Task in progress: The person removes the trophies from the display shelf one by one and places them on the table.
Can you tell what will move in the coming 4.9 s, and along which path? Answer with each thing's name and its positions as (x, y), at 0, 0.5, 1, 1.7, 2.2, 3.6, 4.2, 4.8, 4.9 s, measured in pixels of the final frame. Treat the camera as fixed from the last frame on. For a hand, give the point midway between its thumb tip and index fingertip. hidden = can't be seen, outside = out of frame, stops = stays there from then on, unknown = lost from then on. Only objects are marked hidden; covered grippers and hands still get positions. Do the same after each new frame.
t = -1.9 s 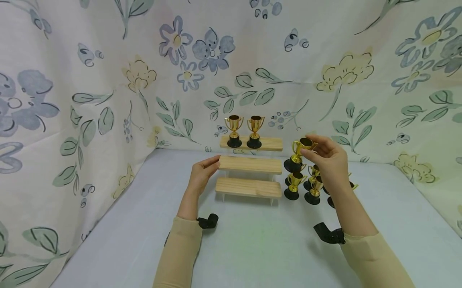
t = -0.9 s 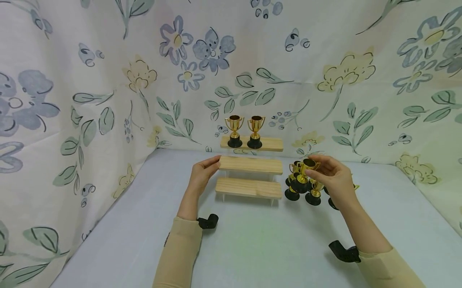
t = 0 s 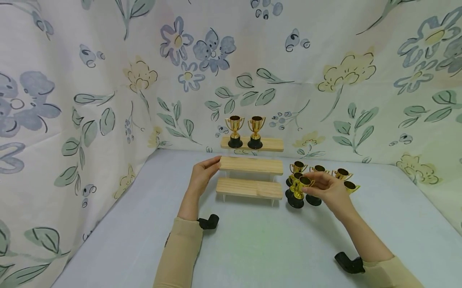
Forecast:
small yellow-gold trophy: (299, 192) (297, 197) (297, 198) stops
right hand: (303, 183) (301, 188) (300, 190) (300, 192) (303, 186) (274, 123) (260, 120) stops

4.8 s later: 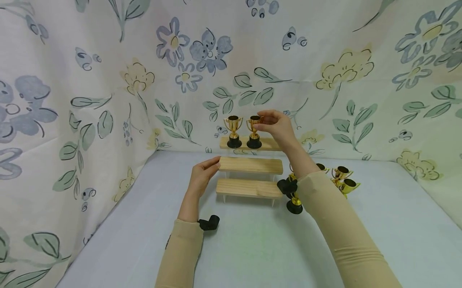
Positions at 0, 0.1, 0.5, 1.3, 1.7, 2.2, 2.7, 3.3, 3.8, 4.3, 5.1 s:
small gold trophy: (254, 132) (254, 132) (254, 132) (261, 129) (269, 128) (284, 135) (297, 149) (312, 160) (327, 170) (330, 179) (325, 196)
right hand: (256, 120) (255, 120) (256, 120) (264, 115) (273, 115) (291, 123) (304, 139) (322, 151) (338, 162) (341, 171) (331, 186)

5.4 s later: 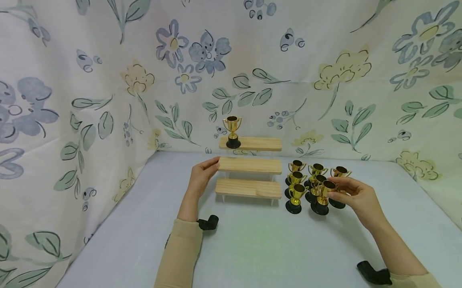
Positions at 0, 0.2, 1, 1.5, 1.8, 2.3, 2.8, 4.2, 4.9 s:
right hand: (329, 188) (327, 190) (325, 195) (326, 196) (326, 195) (326, 188) (322, 164) (240, 117) (231, 120)

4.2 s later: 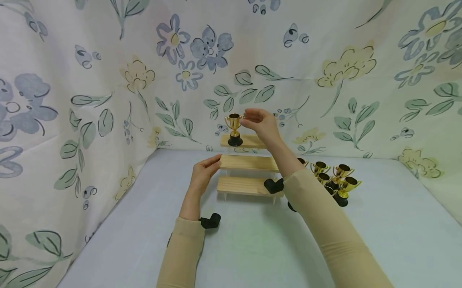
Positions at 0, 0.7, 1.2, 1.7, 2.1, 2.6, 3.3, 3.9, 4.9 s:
small gold trophy: (235, 130) (234, 130) (236, 128) (246, 122) (257, 123) (277, 125) (301, 138) (327, 142) (364, 167)
right hand: (243, 115) (233, 118) (235, 115) (247, 109) (260, 109) (282, 111) (308, 125) (338, 131) (377, 158)

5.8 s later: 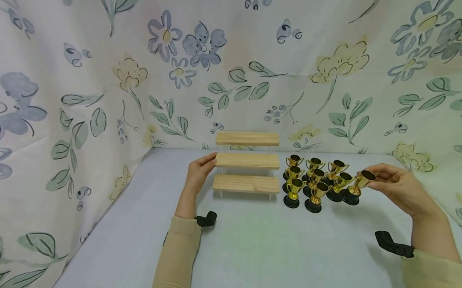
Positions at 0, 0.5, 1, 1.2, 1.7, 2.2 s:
small gold trophy: (357, 187) (348, 197) (345, 201) stops
right hand: (370, 179) (357, 189) (354, 193) (352, 193) (353, 194) (356, 191)

